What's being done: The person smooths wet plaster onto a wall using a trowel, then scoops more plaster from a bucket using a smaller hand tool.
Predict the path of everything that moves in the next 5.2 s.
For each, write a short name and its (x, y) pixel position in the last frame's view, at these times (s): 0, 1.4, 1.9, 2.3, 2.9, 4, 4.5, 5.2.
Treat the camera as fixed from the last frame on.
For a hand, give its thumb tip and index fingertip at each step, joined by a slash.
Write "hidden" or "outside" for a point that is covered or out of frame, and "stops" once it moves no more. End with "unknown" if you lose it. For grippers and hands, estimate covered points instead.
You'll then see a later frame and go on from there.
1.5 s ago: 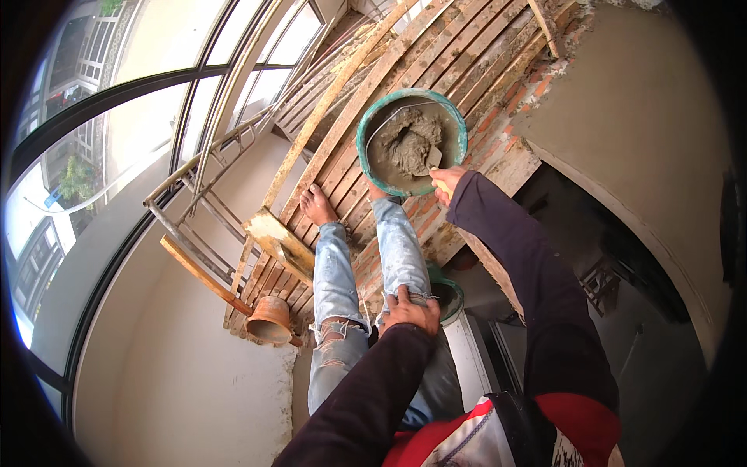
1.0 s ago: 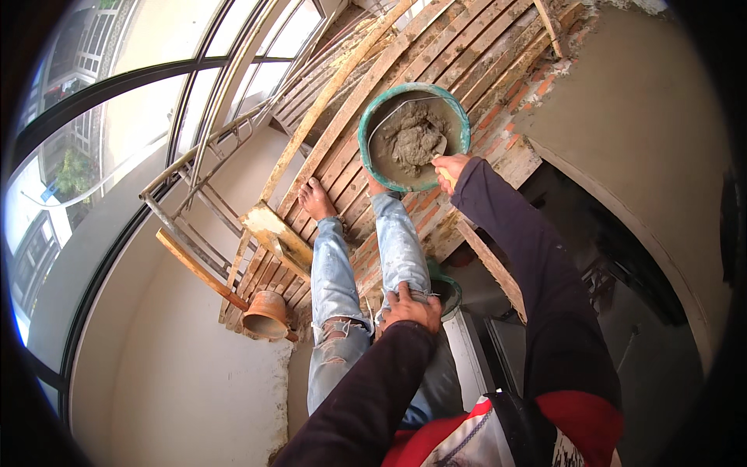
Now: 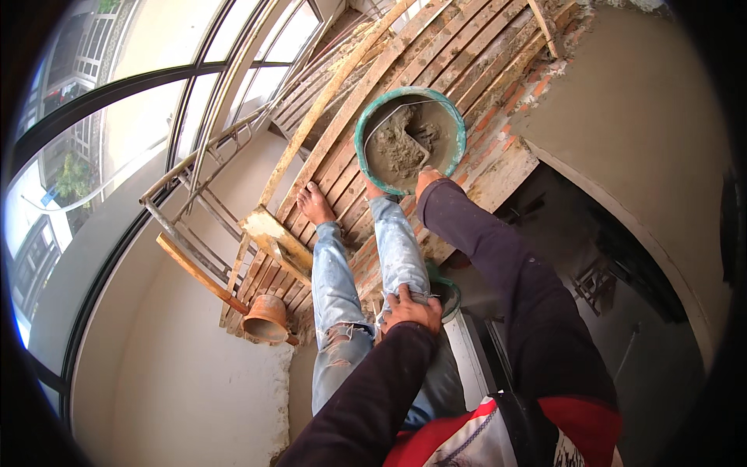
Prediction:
metal trowel with wooden handle: (420, 158) (451, 166) (456, 135) (482, 177) (472, 171) (423, 157) (470, 164) (461, 145)
left hand: (432, 301)/(402, 287) (460, 296)/(423, 279) (464, 295)/(429, 279) (463, 299)/(430, 282) (461, 299)/(427, 282) (452, 298)/(416, 283) (451, 298)/(416, 283) (436, 297)/(405, 282)
right hand: (423, 185)/(427, 180) (451, 203)/(457, 193) (445, 186)/(446, 180) (463, 219)/(475, 210) (465, 220)/(475, 208) (439, 168)/(431, 169) (486, 204)/(490, 191) (448, 166)/(452, 160)

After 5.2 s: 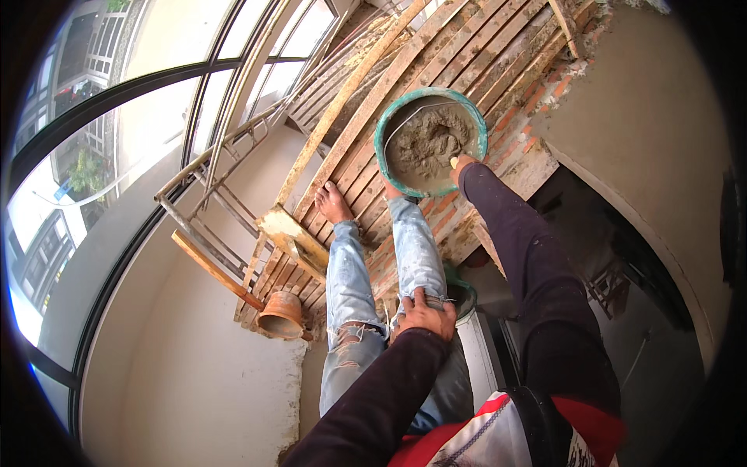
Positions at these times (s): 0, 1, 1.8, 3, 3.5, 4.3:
metal trowel with wooden handle: (451, 152) (419, 172) (417, 190) (442, 198) (420, 177) (447, 146)
right hand: (438, 174)/(442, 168) (421, 204)/(428, 195) (420, 204)/(424, 210) (452, 229)/(451, 232) (418, 200)/(420, 201) (468, 192)/(470, 172)

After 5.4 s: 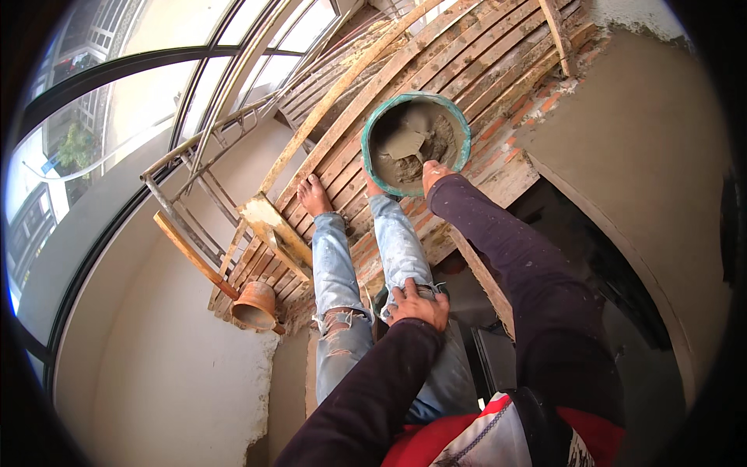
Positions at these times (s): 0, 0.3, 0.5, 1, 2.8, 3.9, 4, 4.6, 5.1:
metal trowel with wooden handle: (409, 146) (435, 109) (396, 122) (435, 167) (414, 145) (439, 142) (441, 124) (421, 167) (431, 154)
right hand: (432, 183)/(439, 165) (462, 163)/(462, 150) (410, 159)/(416, 151) (456, 208)/(463, 199) (443, 155)/(422, 154) (454, 185)/(454, 168) (461, 165)/(463, 151) (424, 194)/(428, 190) (426, 182)/(428, 179)

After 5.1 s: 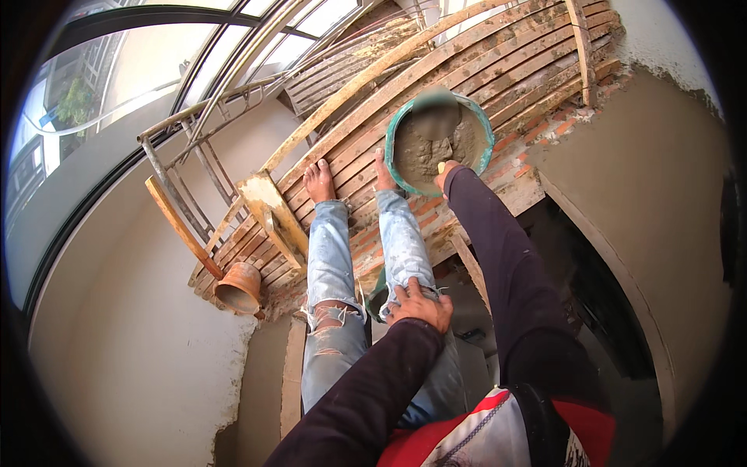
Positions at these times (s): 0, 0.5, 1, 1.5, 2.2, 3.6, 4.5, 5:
metal trowel with wooden handle: (444, 155) (443, 171) (400, 200) (379, 218) (413, 233) (488, 301) stops
small orange bucket: (239, 290) (239, 290) (239, 290) (239, 290) (217, 304) (441, 260) (438, 239) (429, 219)
left hand: (436, 298)/(403, 281) (395, 325)/(372, 304) (237, 314)/(237, 312) (221, 336)/(227, 342) (203, 337)/(211, 339) (545, 320)/(518, 320) (538, 261)/(528, 257) (542, 228)/(521, 229)
right hand: (436, 183)/(439, 180) (425, 218)/(433, 207) (407, 230)/(412, 215) (391, 263)/(394, 255) (405, 278)/(411, 271) (453, 341)/(463, 326) (465, 338)/(470, 331) (466, 338)/(470, 328)

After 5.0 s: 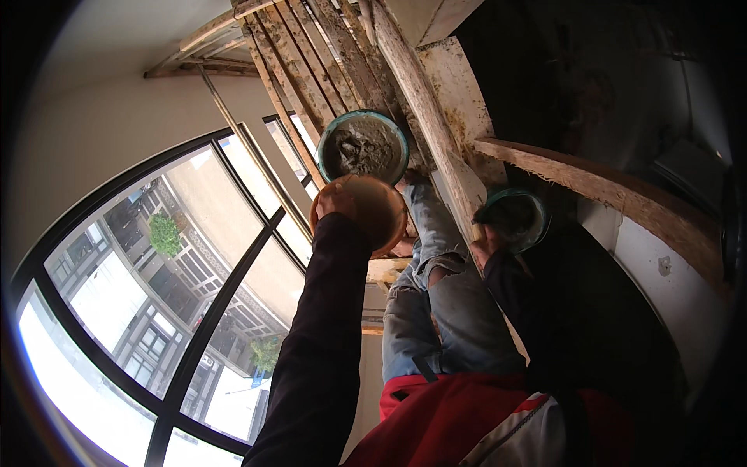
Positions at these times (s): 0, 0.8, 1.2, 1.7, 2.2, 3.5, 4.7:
metal trowel with wooden handle: (467, 196) (457, 196) (452, 194) (433, 191) (362, 166) (359, 203) (332, 174)
small orange bucket: (362, 216) (358, 211) (355, 212) (343, 221) (321, 263) (424, 327) (418, 328)
left hand: (336, 184)/(344, 191) (338, 184)/(337, 180) (333, 183)/(335, 184) (319, 199)/(327, 208) (314, 312)/(330, 315) (430, 350)/(434, 347) (404, 271)/(395, 263)
right hand: (471, 245)/(473, 232) (462, 244)/(464, 233) (458, 244)/(462, 232) (439, 229)/(448, 217) (371, 180)/(376, 177) (371, 209)/(364, 202) (348, 179)/(347, 172)

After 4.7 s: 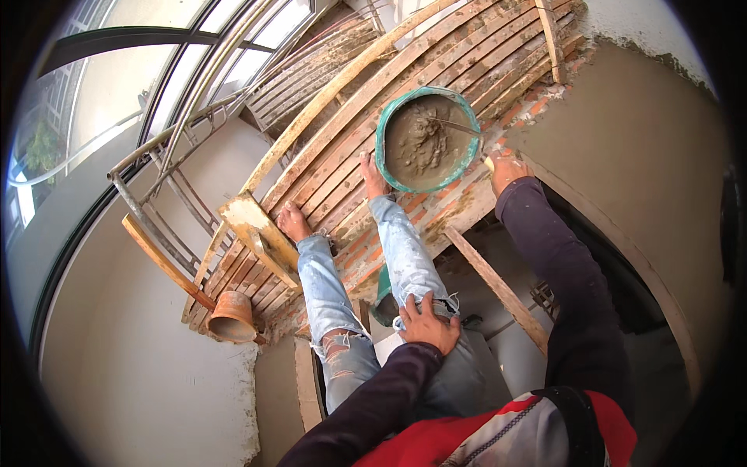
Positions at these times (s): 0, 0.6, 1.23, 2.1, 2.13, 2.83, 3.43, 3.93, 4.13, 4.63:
metal trowel with wooden handle: (470, 133) (492, 135) (493, 159) (508, 153) (513, 148) (536, 167) (661, 234) (661, 151) (651, 142) (639, 102)
green bucket of plaster: (427, 139) (427, 139) (427, 139) (427, 139) (427, 139) (422, 120) (435, 99) (527, 29) (543, 32) (538, 21)
left hand: (453, 320)/(428, 294) (489, 301)/(462, 278) (512, 290)/(482, 266) (494, 180)/(470, 153) (490, 158)/(465, 128) (553, 170)/(531, 168) (690, 172)/(667, 170) (666, 56)/(653, 63) (655, 52)/(639, 51) (635, 23)/(624, 27)
right hand: (491, 170)/(491, 160) (514, 170)/(512, 167) (508, 190)/(506, 188) (514, 190)/(511, 185) (518, 189)/(514, 184) (537, 228)/(533, 221) (650, 303)/(644, 282) (670, 193)/(662, 190) (662, 178)/(654, 179) (651, 128)/(645, 130)

